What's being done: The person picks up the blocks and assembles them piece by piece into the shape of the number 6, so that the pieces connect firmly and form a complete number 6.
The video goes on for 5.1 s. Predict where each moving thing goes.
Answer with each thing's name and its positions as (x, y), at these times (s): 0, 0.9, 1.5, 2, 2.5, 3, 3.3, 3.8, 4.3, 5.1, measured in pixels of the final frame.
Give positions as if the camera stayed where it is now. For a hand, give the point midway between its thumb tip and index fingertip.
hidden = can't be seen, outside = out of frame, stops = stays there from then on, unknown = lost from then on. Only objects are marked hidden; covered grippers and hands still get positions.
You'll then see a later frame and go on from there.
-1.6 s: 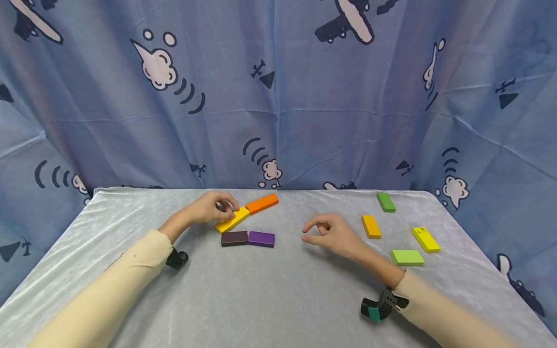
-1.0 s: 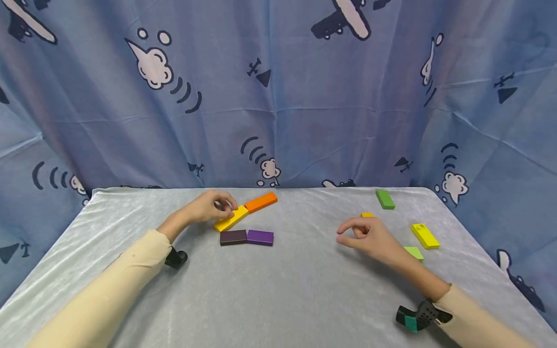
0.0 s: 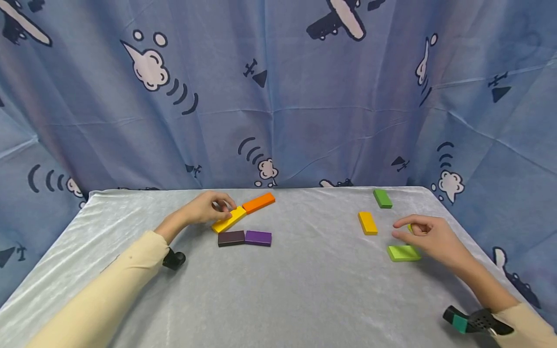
bright yellow block: (422, 235) (422, 235) (422, 235) (423, 235) (423, 233) (417, 225) (409, 222) (390, 226) (374, 231) (350, 240)
right hand: (401, 230) (430, 230) (434, 231) (432, 234) (433, 230) (425, 223) (416, 221) (398, 224) (382, 229) (357, 238)

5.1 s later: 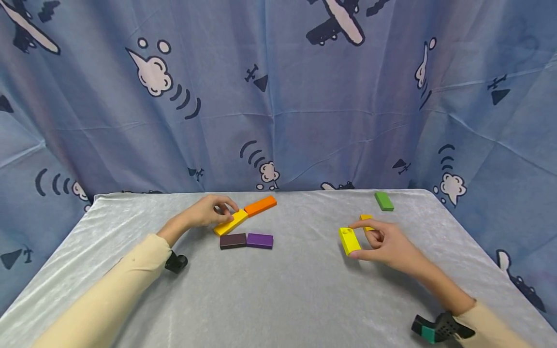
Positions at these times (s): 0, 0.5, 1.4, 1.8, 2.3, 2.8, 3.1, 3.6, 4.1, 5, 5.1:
bright yellow block: (350, 242) (328, 249) (294, 257) (283, 260) (276, 263) (274, 262) stops
right hand: (359, 240) (335, 248) (302, 256) (291, 259) (284, 262) stops

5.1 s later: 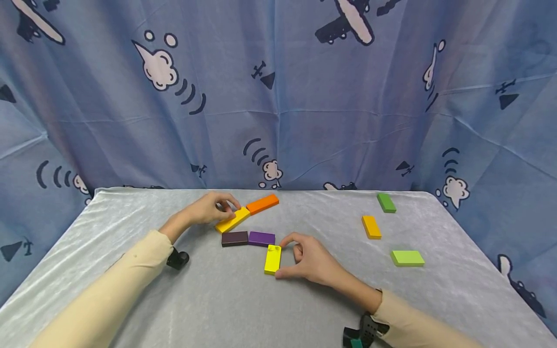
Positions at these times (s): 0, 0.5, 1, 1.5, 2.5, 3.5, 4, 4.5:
light green block: (407, 258) (407, 258) (407, 258) (407, 258) (407, 258) (407, 258) (398, 253) (381, 247)
right hand: (286, 261) (291, 259) (330, 249) (380, 244) (422, 254) (419, 257) (409, 253) (393, 247)

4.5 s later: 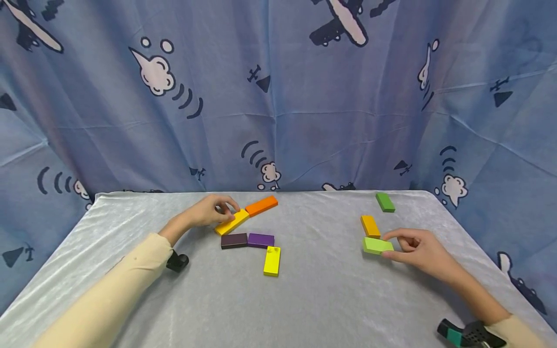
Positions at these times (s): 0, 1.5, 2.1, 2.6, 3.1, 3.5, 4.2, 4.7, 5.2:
light green block: (379, 246) (321, 251) (304, 260) (294, 266) (283, 272) (275, 276) (256, 285) (251, 286) (251, 286)
right hand: (391, 246) (335, 250) (317, 259) (306, 266) (296, 270) (288, 276) (268, 284) stops

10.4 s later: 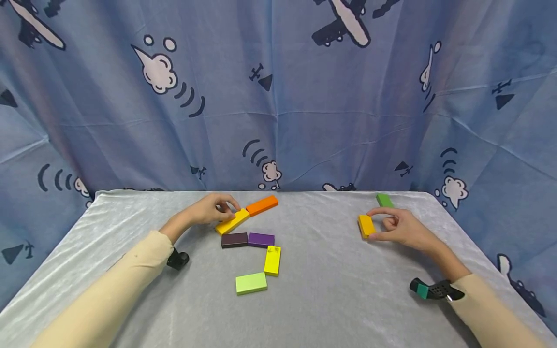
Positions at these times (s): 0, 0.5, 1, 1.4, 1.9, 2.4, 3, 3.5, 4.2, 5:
amber yellow block: (366, 226) (345, 228) (321, 232) (304, 236) (284, 240) (264, 246) (243, 255) (229, 263) (220, 272) (220, 273)
right hand: (377, 226) (356, 227) (332, 232) (314, 235) (294, 240) (275, 245) (254, 255) (239, 262) (230, 270) (229, 272)

